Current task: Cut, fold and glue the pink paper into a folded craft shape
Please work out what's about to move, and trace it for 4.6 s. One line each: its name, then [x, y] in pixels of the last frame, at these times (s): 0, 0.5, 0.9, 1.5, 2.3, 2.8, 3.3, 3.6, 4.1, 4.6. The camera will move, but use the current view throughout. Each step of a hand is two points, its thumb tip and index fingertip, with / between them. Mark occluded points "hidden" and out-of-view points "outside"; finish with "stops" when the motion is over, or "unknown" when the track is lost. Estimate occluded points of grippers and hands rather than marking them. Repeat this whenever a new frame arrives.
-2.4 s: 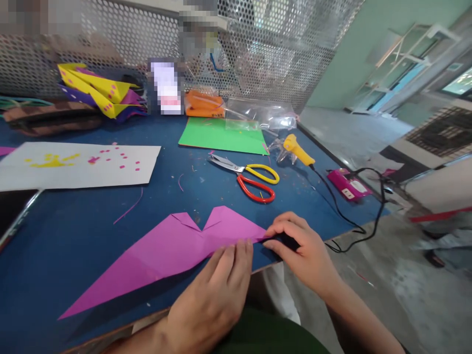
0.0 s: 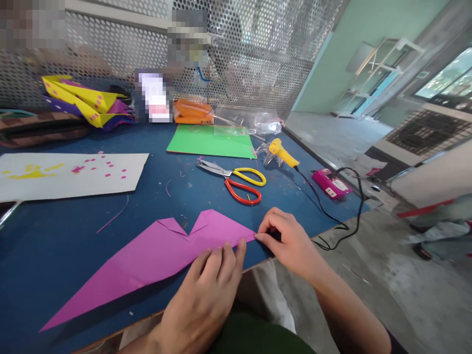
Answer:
folded pink paper with two peaks: [184, 246] [184, 246] [184, 246] [183, 247] [180, 254] [187, 249] stops
left hand: [230, 275]/[242, 244] [229, 276]/[242, 245] [230, 274]/[243, 244] [232, 276]/[237, 253] [200, 298]/[221, 268] [180, 268]/[186, 270] [179, 259]/[179, 273] [177, 259]/[176, 277] [170, 266]/[171, 275] [167, 262]/[164, 278]
right hand: [258, 232]/[263, 239] [256, 229]/[263, 236] [261, 230]/[261, 232] [248, 271]/[239, 246] [219, 292]/[219, 260] [216, 290]/[207, 261] [215, 289]/[208, 260] [208, 297]/[202, 263] [194, 300]/[193, 264] [196, 298]/[194, 266]

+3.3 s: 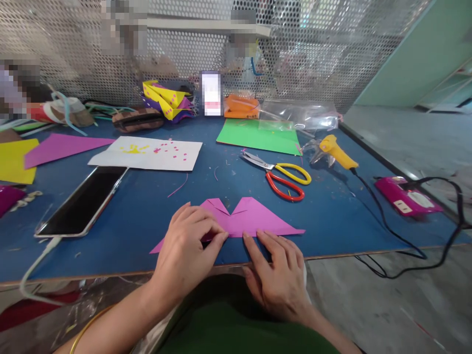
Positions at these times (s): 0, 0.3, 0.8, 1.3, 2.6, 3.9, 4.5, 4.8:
left hand: [223, 227]/[222, 239] [222, 227]/[220, 241] [217, 231]/[216, 238] [214, 227]/[211, 239] [207, 232]/[204, 242] [206, 233]/[200, 242] [195, 239]/[196, 241] [192, 235]/[192, 243]
right hand: [249, 263]/[245, 236] [243, 266]/[241, 237] [232, 264]/[233, 235] [233, 263]/[233, 237] [214, 267]/[217, 239] [211, 270]/[212, 241] stops

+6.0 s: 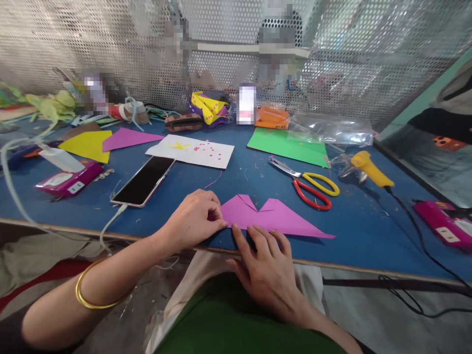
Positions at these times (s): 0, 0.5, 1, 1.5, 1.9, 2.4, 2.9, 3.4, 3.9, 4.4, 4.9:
left hand: [224, 220]/[217, 226] [221, 220]/[219, 226] [220, 220]/[216, 227] [218, 220]/[209, 225] [212, 219]/[205, 227] [209, 221]/[202, 227] [201, 220]/[196, 229] [203, 221]/[193, 227] [197, 220]/[188, 227] [187, 217]/[178, 225] [199, 255]/[215, 231]
right hand: [234, 255]/[235, 228] [227, 258]/[230, 230] [228, 254]/[229, 229] [224, 255]/[225, 230] [222, 256]/[223, 230] [220, 258]/[222, 230] [217, 257]/[218, 229] [213, 257]/[215, 229] [215, 254]/[214, 228] [217, 252]/[213, 229] [218, 251]/[211, 231]

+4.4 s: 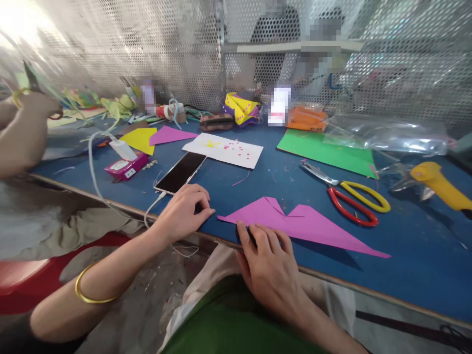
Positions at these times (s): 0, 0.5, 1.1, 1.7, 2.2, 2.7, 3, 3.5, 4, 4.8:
left hand: [215, 209]/[207, 215] [226, 246]/[241, 227] [245, 249]/[247, 229] [234, 253]/[231, 221] [262, 263]/[270, 230] [263, 260]/[272, 229] [269, 264]/[276, 229] [279, 265]/[281, 229] [292, 275]/[285, 229] [293, 262]/[302, 243]
right hand: [242, 248]/[239, 224] [243, 247]/[237, 226] [258, 244]/[250, 227] [264, 252]/[264, 228] [271, 257]/[272, 228] [324, 265]/[324, 240] [341, 268]/[341, 244] [355, 273]/[352, 249] [360, 275]/[361, 251] [305, 271]/[298, 243]

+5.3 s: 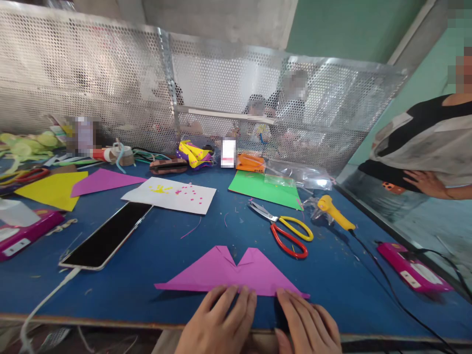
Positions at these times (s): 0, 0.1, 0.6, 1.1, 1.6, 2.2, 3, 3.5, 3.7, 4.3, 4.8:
left hand: [249, 332]/[255, 298] [250, 335]/[255, 298] [262, 350]/[260, 296] [257, 335]/[261, 298] [259, 340]/[260, 295] [211, 342]/[213, 291] [201, 351]/[212, 311] [244, 336]/[247, 296] [248, 335]/[247, 291] [234, 338]/[237, 295] [168, 316]/[180, 292]
right hand: [281, 320]/[273, 289] [292, 319]/[285, 289] [312, 321]/[307, 293] [272, 329]/[271, 292] [277, 339]/[277, 293] [244, 338]/[247, 295] [245, 337]/[247, 295] [277, 321]/[271, 290] [297, 321]/[292, 291] [246, 333]/[247, 291] [252, 319]/[247, 291]

